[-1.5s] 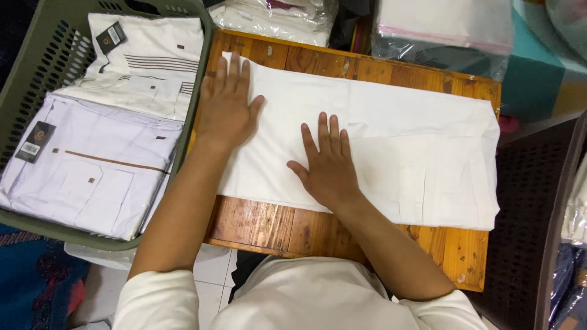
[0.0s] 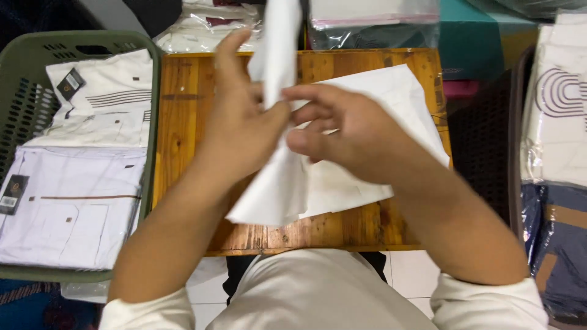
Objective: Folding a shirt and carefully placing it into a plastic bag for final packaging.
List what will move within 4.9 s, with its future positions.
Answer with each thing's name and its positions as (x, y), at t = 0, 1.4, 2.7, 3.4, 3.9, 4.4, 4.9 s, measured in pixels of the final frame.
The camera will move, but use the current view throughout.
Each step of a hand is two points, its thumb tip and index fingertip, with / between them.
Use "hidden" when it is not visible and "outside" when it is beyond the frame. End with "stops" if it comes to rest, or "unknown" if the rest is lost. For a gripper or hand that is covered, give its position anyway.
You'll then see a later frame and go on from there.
white shirt with dark stripes: (326, 147) (367, 142) (358, 132) (357, 133) (362, 131) (346, 118) (315, 136)
left hand: (280, 102)/(253, 34) (313, 91)/(305, 86) (346, 153)/(326, 105) (322, 134)/(279, 101) (336, 150)/(320, 144) (331, 136)/(324, 101) (323, 209)/(331, 207)
right hand: (293, 139)/(283, 96) (421, 120)/(426, 120) (419, 97)/(413, 66) (376, 86)/(382, 61) (369, 127)/(385, 119) (381, 103)/(374, 106) (391, 86)/(356, 77)

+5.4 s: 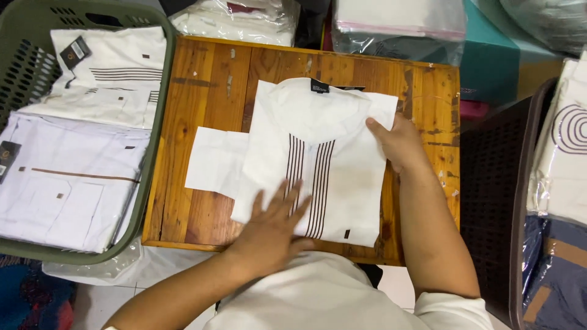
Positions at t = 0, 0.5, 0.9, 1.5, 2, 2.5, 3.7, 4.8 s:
white shirt with dark stripes: (316, 160) (315, 160) (315, 162) (312, 162) (319, 161) (320, 164) (329, 178) (328, 180)
clear plastic bag: hidden hidden hidden hidden hidden hidden outside (303, 112)
left hand: (314, 245)/(310, 197) (284, 196)/(271, 169) (264, 188)/(247, 158) (209, 156)/(203, 151) (297, 181)/(299, 158) (304, 182)/(302, 154) (313, 203)/(313, 166) (238, 120)/(223, 105)
right hand: (369, 117)/(375, 122) (375, 113)/(396, 100) (334, 135)/(349, 106) (316, 130)/(322, 104) (314, 129)/(320, 103) (383, 64)/(382, 59) (409, 47)/(408, 51) (408, 124)/(406, 126)

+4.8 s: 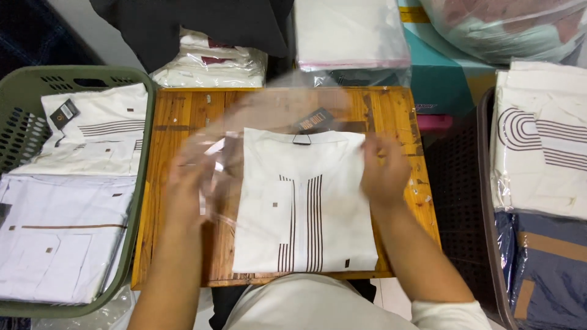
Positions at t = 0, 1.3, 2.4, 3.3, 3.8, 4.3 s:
clear plastic bag: (271, 142) (279, 103) (305, 120) (329, 112) (400, 54) (312, 102)
left hand: (212, 156)/(198, 144) (241, 137)/(234, 130) (252, 151)/(251, 149) (294, 154)/(293, 155) (296, 165)/(295, 153) (264, 117)/(252, 117)
right hand: (366, 142)/(366, 143) (325, 195)/(331, 186) (367, 135)/(364, 130) (357, 129)/(348, 118) (358, 72)/(311, 54) (310, 178)/(299, 168)

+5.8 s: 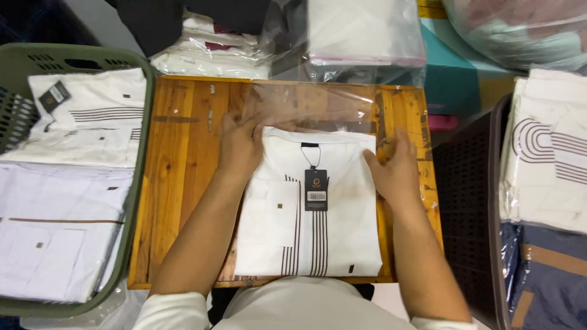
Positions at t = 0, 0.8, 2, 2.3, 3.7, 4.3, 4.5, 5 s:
white shirt with dark stripes: (312, 204) (313, 204) (296, 214) (294, 213) (309, 222) (342, 230) (344, 230) (337, 221)
clear plastic bag: (316, 78) (321, 77) (341, 93) (347, 97) (340, 109) (346, 116) (357, 116) (381, 106)
left hand: (260, 126)/(264, 118) (263, 119)/(269, 111) (283, 137)/(300, 123) (284, 125)/(304, 114) (282, 137)/(290, 128) (316, 156)/(318, 155) (342, 148)/(351, 142) (353, 162)/(365, 147)
right hand: (364, 154)/(398, 129) (355, 138)/(367, 140) (321, 158)/(322, 152) (313, 142)/(317, 150) (330, 212)/(341, 178) (363, 205)/(376, 169) (356, 198)/(371, 166) (343, 162)/(353, 160)

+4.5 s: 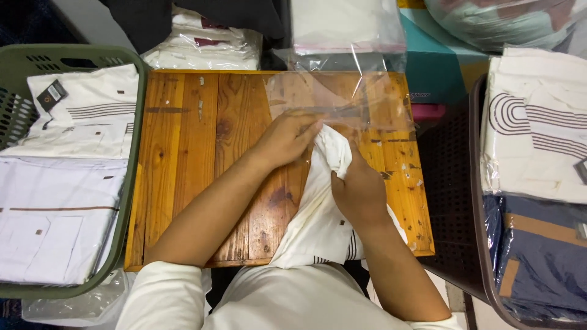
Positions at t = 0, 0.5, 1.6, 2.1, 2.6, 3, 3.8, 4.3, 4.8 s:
white shirt with dark stripes: (328, 202) (321, 192) (318, 184) (319, 181) (324, 179) (326, 179) (325, 180) (320, 178) (317, 175)
clear plastic bag: (335, 92) (352, 76) (329, 85) (328, 88) (329, 100) (333, 89) (324, 85) stops
left hand: (323, 122)/(332, 118) (330, 130)/(342, 117) (286, 155)/(287, 115) (284, 141)/(289, 133) (272, 96)/(274, 100) (289, 115)/(284, 97) (287, 131)/(288, 111) (275, 138)/(264, 141) (277, 147)/(271, 140)
right hand: (339, 172)/(352, 141) (327, 140)/(337, 140) (347, 146)/(358, 144) (357, 158)/(363, 156) (360, 131)/(372, 114) (358, 139)/(372, 118) (368, 149)/(385, 133) (360, 164)/(373, 153) (362, 170)/(366, 166)

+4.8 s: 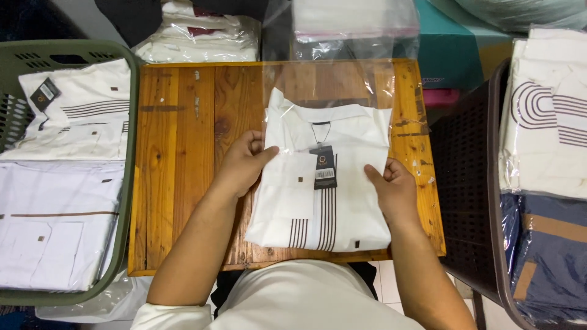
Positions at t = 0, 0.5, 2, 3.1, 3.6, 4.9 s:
white shirt with dark stripes: (321, 176) (320, 174) (317, 162) (311, 191) stops
clear plastic bag: (328, 78) (324, 79) (320, 83) (310, 114) (312, 110) (319, 107)
left hand: (278, 148)/(272, 140) (280, 166)/(272, 143) (266, 159)/(272, 137) (262, 131)/(256, 134) (267, 151)/(269, 133) (272, 167)/(270, 140)
right hand: (370, 169)/(374, 165) (355, 185)/(368, 166) (369, 163)/(377, 156) (383, 135)/(378, 135) (381, 90)/(344, 109) (366, 171)/(374, 149)

